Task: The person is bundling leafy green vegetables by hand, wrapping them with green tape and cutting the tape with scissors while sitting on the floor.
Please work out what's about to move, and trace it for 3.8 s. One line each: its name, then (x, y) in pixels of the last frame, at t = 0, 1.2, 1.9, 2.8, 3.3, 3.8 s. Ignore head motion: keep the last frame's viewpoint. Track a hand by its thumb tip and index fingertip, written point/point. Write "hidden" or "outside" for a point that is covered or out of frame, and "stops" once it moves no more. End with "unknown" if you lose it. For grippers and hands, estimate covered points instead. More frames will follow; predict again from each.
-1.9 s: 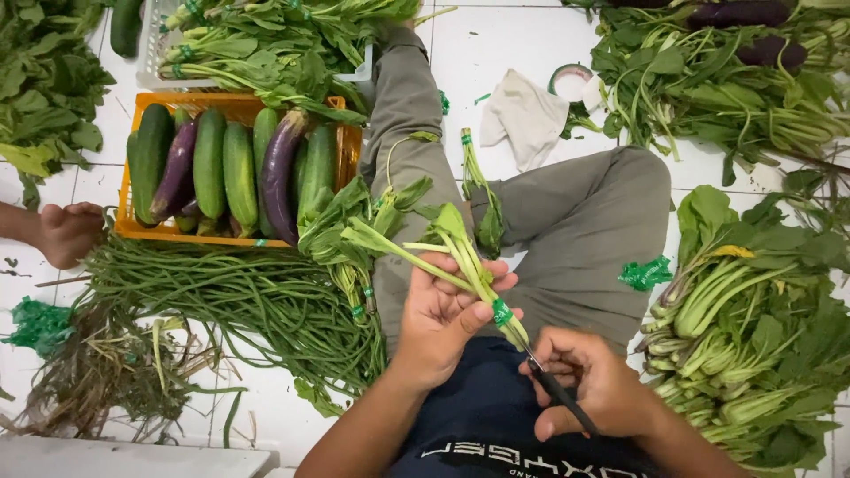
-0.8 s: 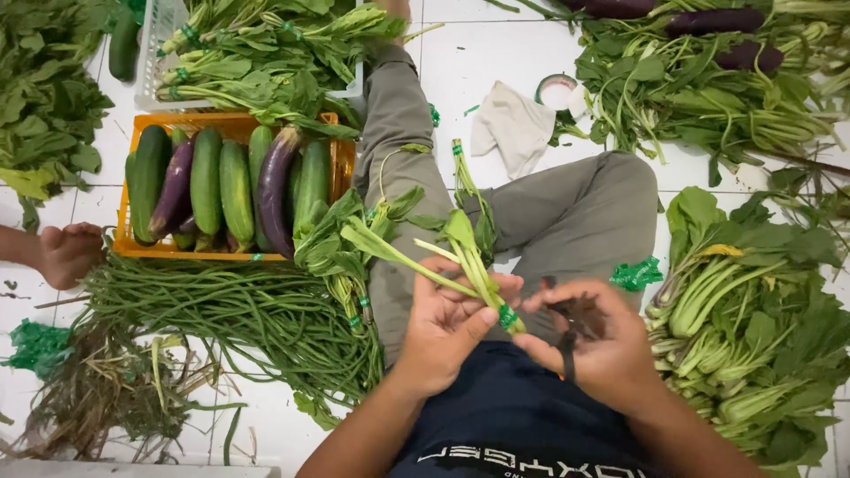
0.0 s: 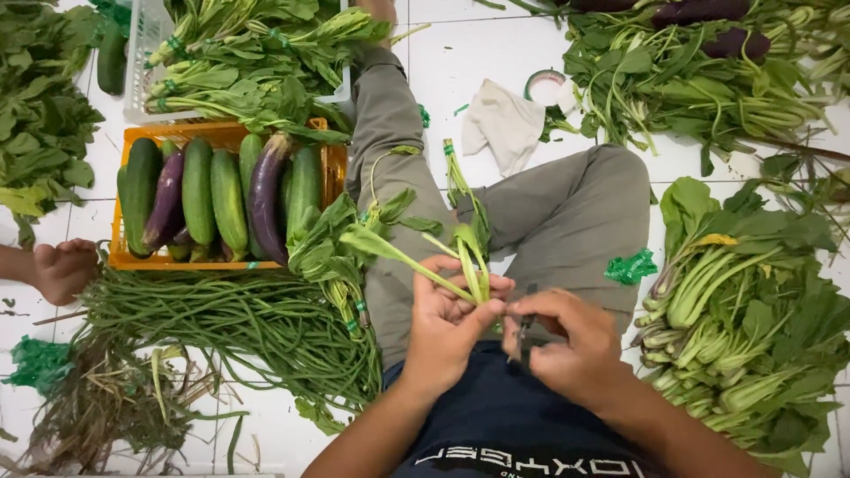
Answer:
black scissors with orange-lined handles: (523, 332) (546, 308) (578, 287) (597, 256) (700, 231) (645, 280)
small bunch of pale-stemmed greens: (445, 272) (422, 266) (440, 243) (429, 256) (381, 262) (395, 259)
piece of green tape: hidden (494, 302) (513, 288) (579, 271) (599, 262) (617, 255)
left hand: (495, 312)/(459, 266) (482, 294)/(451, 284) (494, 290)/(460, 245) (469, 323)/(442, 309) (424, 285)/(393, 268) (420, 271)/(408, 260)
right hand: (511, 330)/(520, 308) (516, 316)/(532, 289) (539, 294)/(558, 273) (578, 258)/(583, 238) (691, 229)/(711, 217) (604, 270)/(635, 254)

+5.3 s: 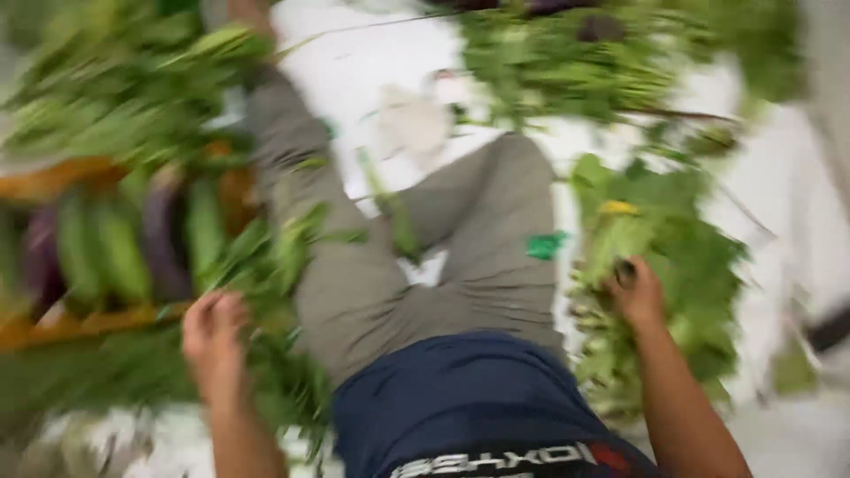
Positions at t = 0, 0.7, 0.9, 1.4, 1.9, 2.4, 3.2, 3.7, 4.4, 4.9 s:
black scissors with orange-lined handles: (624, 274) (612, 254) (606, 259) (604, 256) (595, 260) (578, 267) (457, 341) (443, 393) (449, 389) (447, 388)
bunch of long-leaved greens: hidden hidden hidden hidden (228, 331) (243, 323) (260, 297) (315, 293) (333, 295) (318, 294)
piece of green tape: hidden hidden hidden hidden hidden hidden (294, 325) (368, 344) (388, 349) (374, 343)
handful of taped leafy green bundles: (266, 259) (266, 259) (248, 283) (218, 286) (246, 276) (197, 289) stops
left hand: (224, 305)/(216, 296) (283, 339)/(258, 349) (278, 334)/(245, 333) (224, 330)/(240, 335) (320, 320)/(299, 333) (266, 338)/(245, 344) (277, 318)/(294, 301) (353, 346)/(363, 307) (375, 351)/(380, 315) (361, 347)/(363, 312)
right hand: (607, 281)/(625, 263) (593, 244)/(614, 231) (587, 251)/(609, 238) (584, 246)/(603, 229) (576, 252)/(595, 232) (557, 256)/(576, 239) (437, 388)/(417, 319) (453, 461)/(437, 392) (460, 441)/(457, 381) (464, 439)/(462, 382)

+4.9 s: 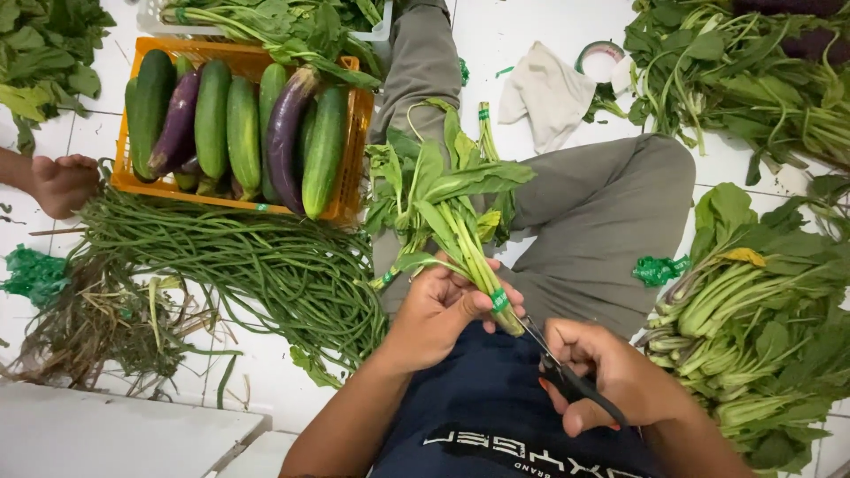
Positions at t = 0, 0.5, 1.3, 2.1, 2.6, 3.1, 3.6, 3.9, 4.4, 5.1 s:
black scissors with orange-lined handles: (560, 372) (564, 372) (584, 333) (556, 320) (597, 290) (591, 287) (729, 276) (737, 285) (687, 297) (798, 278)
bunch of long-leaved greens: (465, 232) (469, 233) (480, 235) (478, 238) (484, 236) (449, 271) (413, 283) (433, 281) (435, 267) (732, 202)
piece of green tape: (499, 300) (506, 303) (517, 305) (526, 301) (531, 298) (541, 296) (675, 269) (721, 263) hidden hidden
left hand: (488, 299)/(496, 266) (494, 302)/(500, 270) (506, 308)/(514, 275) (515, 309)/(499, 305) (509, 309)/(514, 289) (500, 332)/(511, 343) (457, 324)/(477, 330) (480, 314)/(497, 324) (486, 297)/(512, 288) (529, 318)/(543, 269)
right hand: (574, 429)/(571, 371) (579, 422)/(568, 368) (590, 381)/(582, 329) (531, 326)/(561, 297) (550, 304)/(582, 272) (565, 293)/(585, 262) (698, 276)/(735, 260) (732, 295)/(747, 267) (636, 301)/(668, 272) (793, 257)/(794, 234)

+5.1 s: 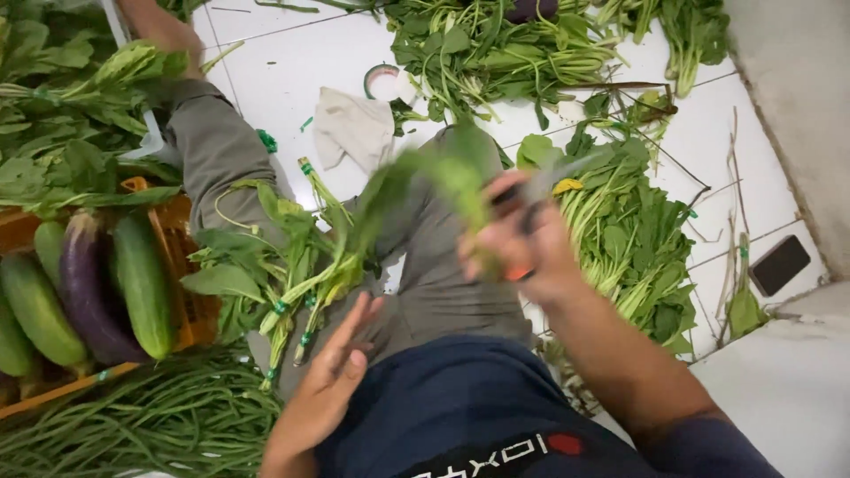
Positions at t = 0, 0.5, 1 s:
black scissors with orange-lined handles: (518, 219) (606, 212) (586, 206)
bunch of long-leaved greens: (445, 186) (624, 171) hidden
left hand: (366, 355)/(367, 299) (321, 334)/(324, 296) (273, 325)/(248, 302)
right hand: (506, 205)/(500, 188) (602, 228)/(598, 203) (563, 213)/(586, 188)

